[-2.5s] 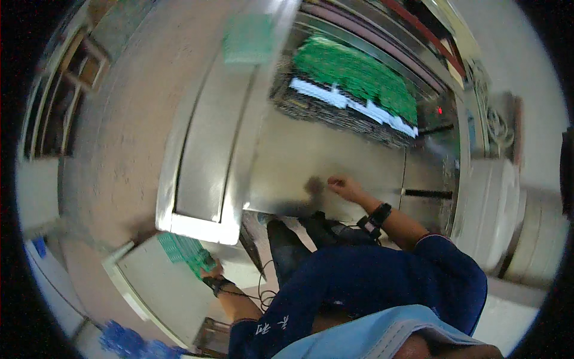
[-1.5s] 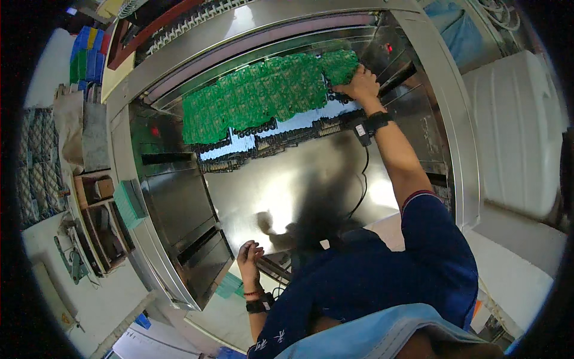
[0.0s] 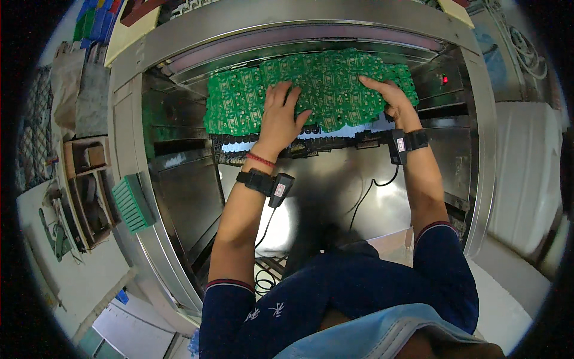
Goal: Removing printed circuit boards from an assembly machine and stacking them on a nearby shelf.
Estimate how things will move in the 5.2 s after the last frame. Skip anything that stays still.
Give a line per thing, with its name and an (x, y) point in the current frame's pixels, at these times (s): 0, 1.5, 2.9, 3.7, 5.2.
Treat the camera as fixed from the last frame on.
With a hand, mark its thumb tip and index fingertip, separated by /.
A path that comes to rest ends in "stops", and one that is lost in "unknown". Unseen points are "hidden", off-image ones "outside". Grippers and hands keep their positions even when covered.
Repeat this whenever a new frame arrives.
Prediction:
stack of green circuit boards: (352, 93) (344, 197) (342, 196) (336, 196) (325, 234)
left hand: (308, 111)/(300, 89) (328, 195)/(331, 172) (329, 197)/(318, 165) (315, 176)/(315, 166) (310, 221)/(307, 206)
right hand: (363, 82)/(374, 85) (348, 196)/(353, 163) (348, 186)/(350, 173) (350, 181)/(347, 172) (339, 204)/(334, 192)

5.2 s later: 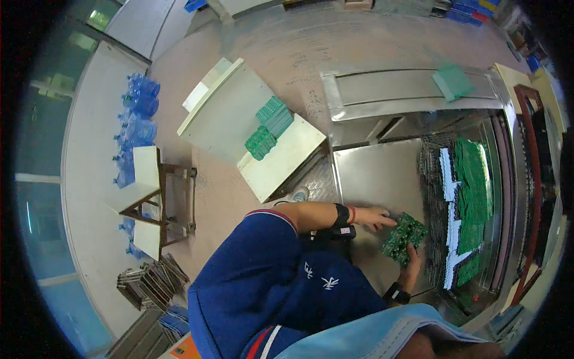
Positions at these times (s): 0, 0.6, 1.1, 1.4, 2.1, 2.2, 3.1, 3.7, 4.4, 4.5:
stack of green circuit boards: (404, 239) (282, 196) (252, 145) (258, 140) (261, 144) (255, 145) (284, 151) hidden hidden hidden
left hand: (392, 223)/(389, 217) (288, 193)/(297, 188) (248, 149)/(251, 148) (252, 140)/(258, 141) (249, 144)/(249, 145) (242, 145)/(246, 151) (311, 174)/(309, 171) (388, 203)/(394, 199) (404, 189)/(407, 187) (404, 189)/(407, 187)
right hand: (409, 245)/(410, 239) (302, 196)/(303, 191) (319, 188)/(322, 187) (341, 208)/(342, 210) (343, 212)/(347, 213) (354, 214)/(356, 215) (456, 268)/(455, 280) (458, 241)/(458, 249) (458, 230)/(458, 246) (460, 234)/(458, 249)

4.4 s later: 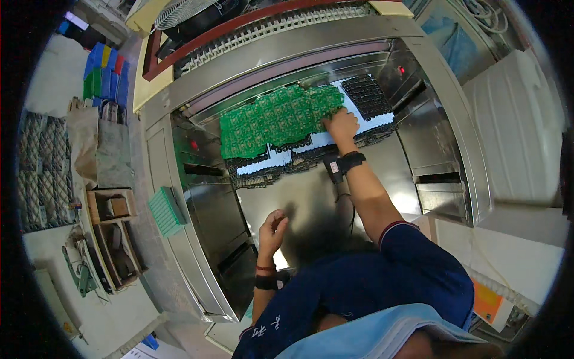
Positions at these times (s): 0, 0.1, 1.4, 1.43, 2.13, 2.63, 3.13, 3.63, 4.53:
stack of green circuit boards: (318, 108) (319, 108) (336, 107) (342, 106) (323, 107) (350, 98) (285, 114) (279, 117) (270, 118)
left hand: (286, 220)/(283, 213) (286, 219)/(284, 212) (286, 218)/(283, 213) (286, 218)/(283, 213) (279, 210)/(277, 205) (275, 207)/(273, 203) (239, 144)/(220, 142) (253, 133)/(221, 134) (252, 133)/(221, 134)
right hand: (324, 122)/(343, 113) (328, 117)/(346, 111) (353, 111)/(353, 113) (357, 111)/(358, 113) (334, 119)/(355, 108) (365, 103)/(365, 107) (301, 114)/(317, 105) (282, 128)/(312, 112) (289, 106)/(290, 110)

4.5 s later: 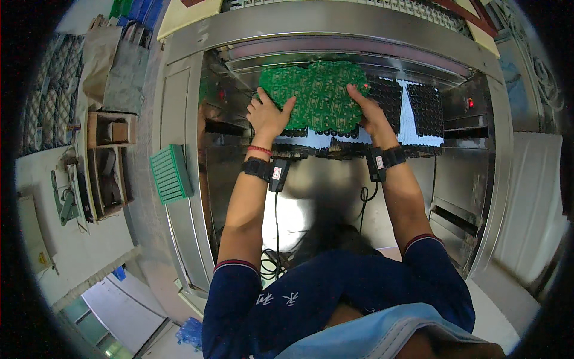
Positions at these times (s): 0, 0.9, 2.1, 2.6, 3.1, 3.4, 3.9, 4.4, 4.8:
stack of green circuit boards: (330, 97) (385, 170) (366, 185) (363, 186) (365, 185) (366, 184) (360, 184) (367, 180) (327, 230)
stack of green circuit boards: (283, 92) (300, 98) stops
left hand: (294, 100)/(257, 88) (295, 101)/(260, 85) (361, 188)/(355, 163) (349, 176)/(347, 162) (352, 178)/(349, 159) (349, 174)/(349, 162) (348, 174)/(349, 166) (334, 199)/(327, 189) (314, 243)/(316, 225)
right hand: (350, 87)/(345, 91) (396, 184)/(400, 157) (383, 185)/(388, 174) (385, 183)/(391, 171) (379, 180)/(386, 170) (375, 181)/(387, 168) (363, 201)/(366, 170) (371, 183)/(373, 164) (334, 231)/(328, 220)

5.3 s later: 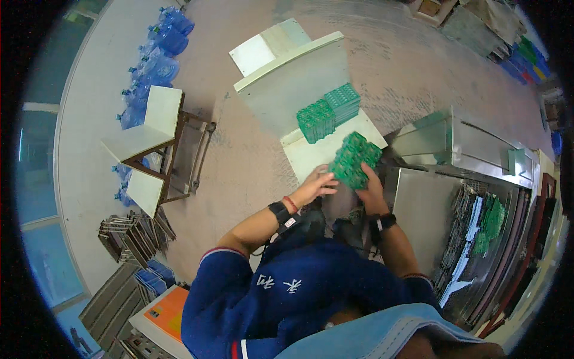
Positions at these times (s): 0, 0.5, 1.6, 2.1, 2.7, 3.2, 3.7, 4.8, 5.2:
stack of green circuit boards: (355, 161) (316, 108) (306, 124) stops
stack of green circuit boards: (491, 224) (491, 224) (491, 224) (491, 224) (487, 228) (481, 226) (488, 222) (485, 217) (474, 226)
left hand: (330, 175)/(329, 168) (258, 189)/(261, 187) (397, 195)/(396, 193) (471, 226)/(470, 219) (494, 220)/(500, 201) (493, 216)/(492, 193) (494, 215)/(492, 192) (491, 215)/(485, 191) (472, 219)/(474, 199)
right hand: (362, 169)/(357, 160) (321, 107)/(318, 110) (432, 246)/(429, 239) (471, 253)/(469, 256) (473, 242)/(471, 254) (473, 243)/(465, 250) (468, 267)/(466, 270) (483, 223)/(480, 226) (476, 236)/(476, 229)

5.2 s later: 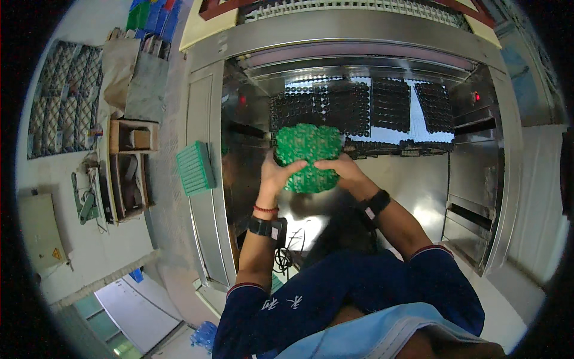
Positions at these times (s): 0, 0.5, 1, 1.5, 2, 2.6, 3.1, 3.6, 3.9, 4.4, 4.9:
stack of green circuit boards: (309, 157) (329, 188) (328, 179) (329, 181) (324, 179) (329, 180) (333, 175) (369, 187) (349, 223) (277, 271) (254, 282)
left hand: (301, 162)/(281, 150) (328, 199)/(305, 178) (334, 195)/(303, 169) (312, 185)/(304, 171) (310, 183)/(299, 168) (316, 185)/(312, 173) (316, 182)/(314, 171) (351, 180)/(348, 169) (325, 227)/(322, 215) (272, 297)/(281, 285) (256, 295)/(254, 288)
right hand: (318, 164)/(313, 149) (338, 199)/(338, 169) (336, 199)/(339, 160) (336, 174)/(336, 159) (335, 172)/(337, 153) (333, 188)/(336, 160) (344, 194)/(333, 159) (371, 202)/(367, 184) (354, 236)/(350, 223) (278, 283)/(277, 279) (259, 294)/(251, 293)

